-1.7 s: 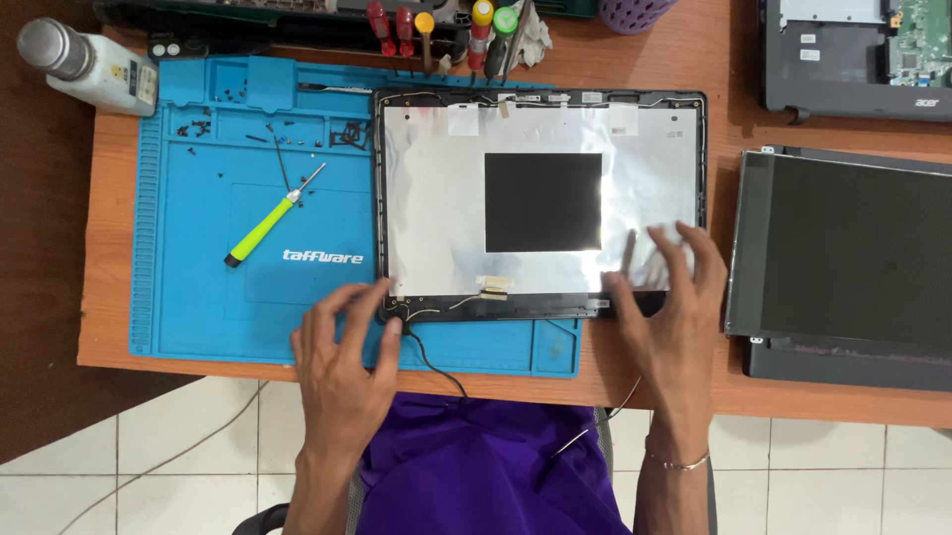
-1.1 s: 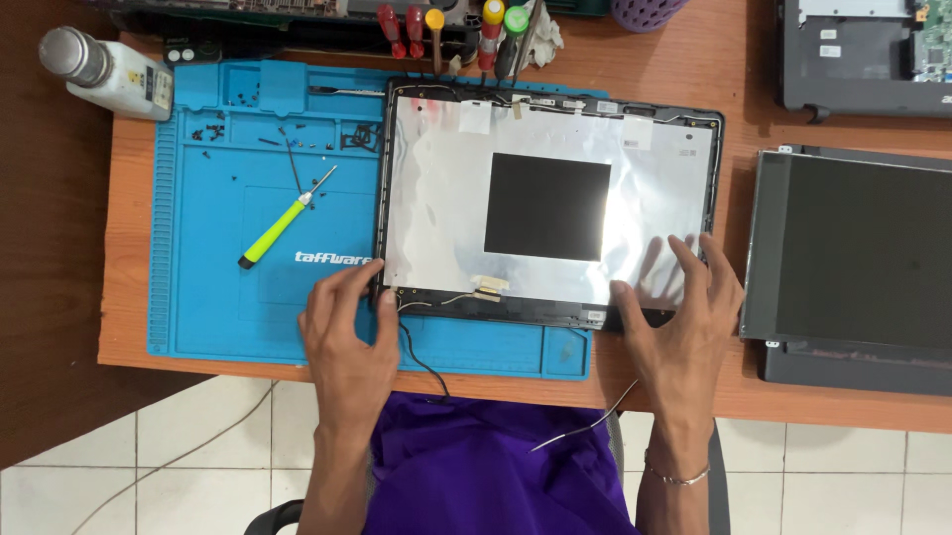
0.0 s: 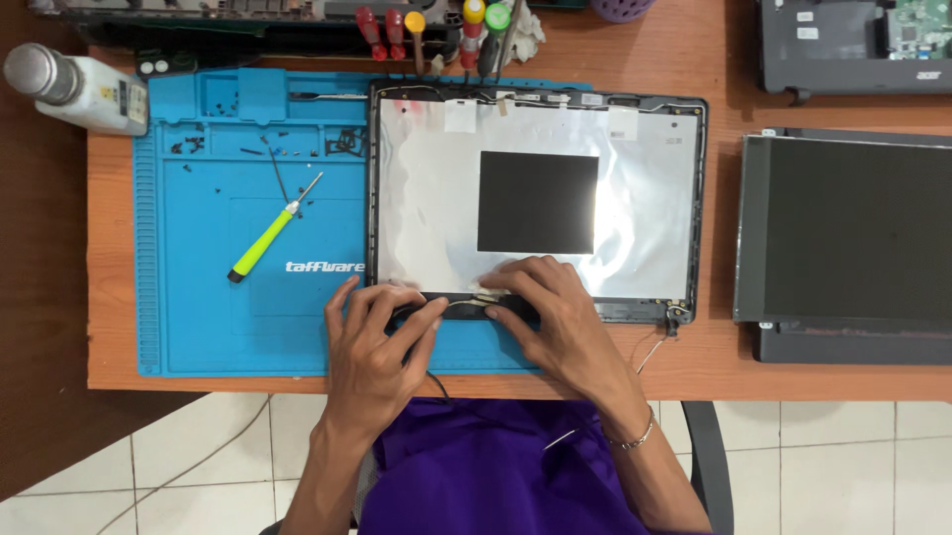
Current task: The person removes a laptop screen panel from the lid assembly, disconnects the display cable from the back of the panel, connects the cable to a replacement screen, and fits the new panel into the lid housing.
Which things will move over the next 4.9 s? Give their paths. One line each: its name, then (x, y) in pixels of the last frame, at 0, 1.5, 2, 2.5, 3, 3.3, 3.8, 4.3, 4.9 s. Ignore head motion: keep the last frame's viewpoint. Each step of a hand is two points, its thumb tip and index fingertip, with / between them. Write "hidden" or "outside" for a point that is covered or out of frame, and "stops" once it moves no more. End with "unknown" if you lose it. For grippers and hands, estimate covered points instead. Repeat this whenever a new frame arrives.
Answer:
laptop LCD screen panel: (875, 238) (895, 227) (858, 239) (802, 227) (674, 221) (642, 232) (604, 229) (570, 218) (571, 192)
black display cable with connector: (464, 302) hidden hidden hidden hidden (398, 346) stops
left hand: (434, 324)/(442, 301) (699, 251)/(669, 194) (676, 248)/(647, 183) (604, 219)/(585, 150) (464, 219)/(456, 169) (336, 217)/(390, 200) (295, 196)/(369, 181) (366, 238)/(351, 183) (365, 211)/(359, 179)
right hand: (490, 315)/(488, 284) (936, 266)/outside (944, 259)/outside (905, 266)/(911, 246) (795, 239)/(801, 192) (910, 196)/(818, 179) (882, 174)/(792, 157) (800, 192)/(768, 152) (725, 250)/(812, 194)

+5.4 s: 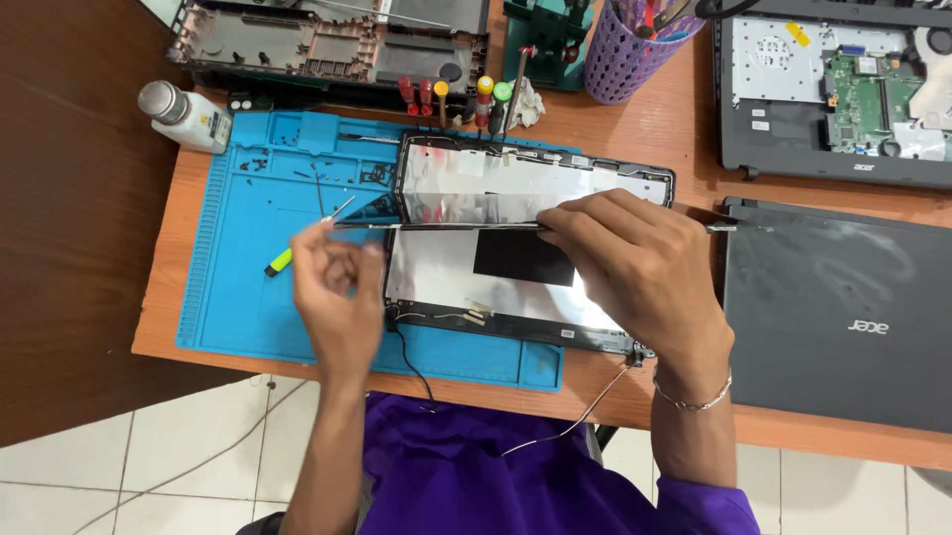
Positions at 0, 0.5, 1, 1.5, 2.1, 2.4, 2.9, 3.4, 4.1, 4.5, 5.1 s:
laptop LCD screen panel: (524, 217) (521, 220) (516, 219) (518, 222) (518, 222) (519, 223) (520, 220) (514, 218) (538, 216) (577, 237) (635, 294)
black display cable with connector: (402, 336) (460, 318) (465, 323) (456, 313) (418, 297) (414, 300) (415, 314) (421, 307) (417, 304) (410, 308) (403, 305)
left hand: (373, 248)/(344, 226) (465, 331)/(461, 314) (460, 331)/(455, 322) (452, 316)/(451, 308) (439, 301)/(441, 286) (437, 301)/(441, 289) (441, 317)/(443, 311) (426, 308)/(423, 302) (416, 301)/(413, 298) (411, 301)/(404, 299) (405, 301)/(400, 304)
right hand: (548, 229)/(557, 219) (540, 231)/(547, 217) (541, 232)/(547, 219) (542, 235)/(548, 220) (542, 231)/(548, 222) (541, 232)/(547, 224) (541, 229)/(549, 222) (539, 228)/(537, 216) (544, 193)/(559, 201) (578, 196)/(592, 179) (617, 222)/(622, 209)

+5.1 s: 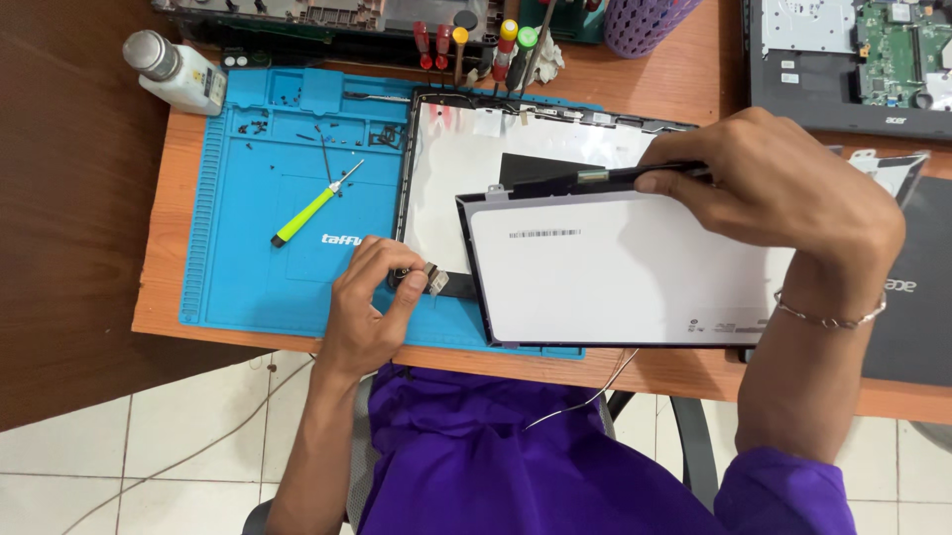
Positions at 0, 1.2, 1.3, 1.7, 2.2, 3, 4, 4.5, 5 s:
laptop LCD screen panel: (669, 260) (585, 289) (579, 291) (573, 283) (572, 281) (571, 288) (565, 291) stops
black display cable with connector: (428, 278) (459, 264) (467, 268) (475, 266) (479, 266) (480, 271) (469, 270) stops
left hand: (425, 273)/(418, 275) (459, 265)/(460, 265) (463, 267)/(462, 267) (472, 273)/(467, 268) (474, 276)/(466, 267) (470, 279)/(466, 278) (461, 262)/(463, 270) (467, 269)/(462, 274) (465, 270)/(462, 271)
right hand: (653, 184)/(656, 170) (511, 250)/(521, 250) (506, 254)/(515, 254) (503, 255)/(516, 255) (503, 257)/(512, 256) (503, 263)/(508, 264) (487, 260)/(487, 256) stops

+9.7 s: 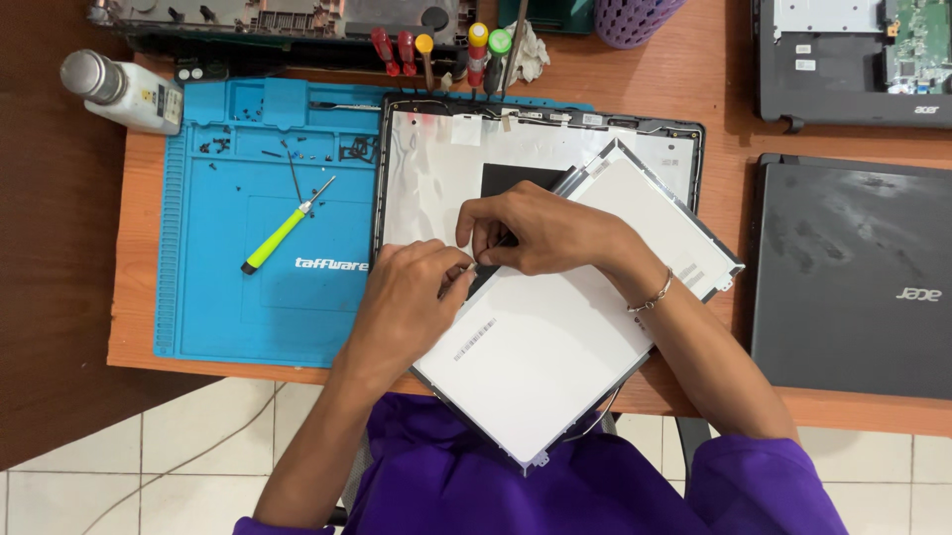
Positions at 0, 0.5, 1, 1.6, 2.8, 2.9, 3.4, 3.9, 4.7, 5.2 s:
laptop LCD screen panel: (568, 308) (574, 309) (572, 311) (573, 309) (574, 312) (574, 309) (605, 313) (619, 299) (606, 255) (547, 182)
black display cable with connector: (470, 272) (470, 279) (468, 279) (474, 281) (468, 295) (473, 293) (477, 321) hidden hidden (432, 314)
left hand: (470, 275)/(464, 270) (470, 271)/(464, 272) (472, 270)/(461, 273) (469, 281)/(465, 276) (479, 287)/(471, 281) (479, 287)/(471, 281) (479, 320)/(474, 314) (501, 337)/(492, 331) (488, 296)/(484, 309) (444, 275)/(463, 263)
right hand: (489, 258)/(469, 245) (486, 264)/(466, 251) (485, 262)/(465, 246) (485, 260)/(466, 242) (670, 205)/(680, 178) (676, 213)/(680, 194) (719, 225)/(713, 209) (715, 194)/(706, 175) (688, 329)/(694, 261) (690, 214)/(693, 166)

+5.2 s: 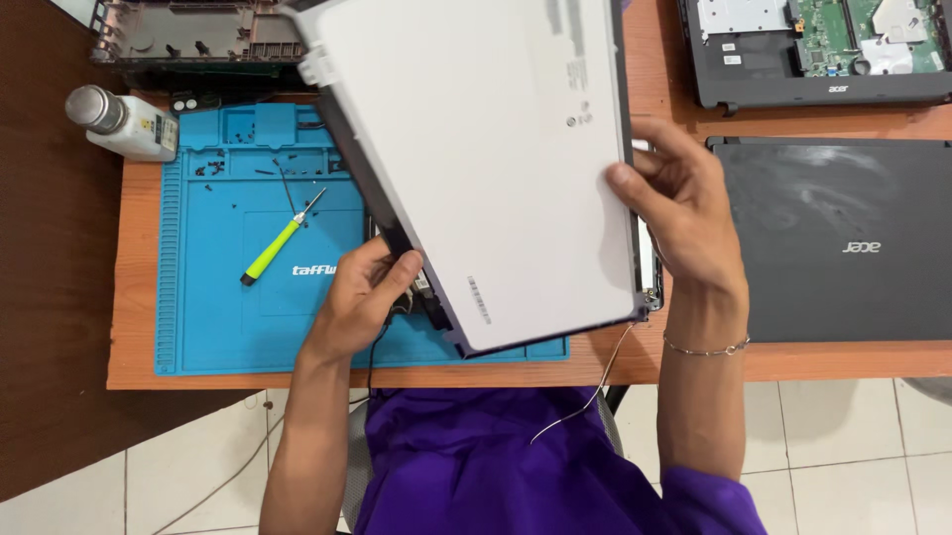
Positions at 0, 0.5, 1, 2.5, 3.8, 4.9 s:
laptop LCD screen panel: (491, 163) (445, 170) (633, 264) (540, 214) (518, 211) (503, 212)
black display cable with connector: (405, 300) (388, 303) hidden (387, 340) stops
left hand: (412, 260)/(430, 252) (422, 281)/(423, 270) (454, 280)/(480, 261) (372, 236)/(372, 219) (379, 234)/(375, 226) (363, 298)/(370, 284)
right hand: (608, 169)/(605, 134) (602, 135)/(606, 111) (614, 128)/(616, 91) (694, 208)/(673, 196) (637, 186)/(656, 156) (628, 185)/(647, 151)

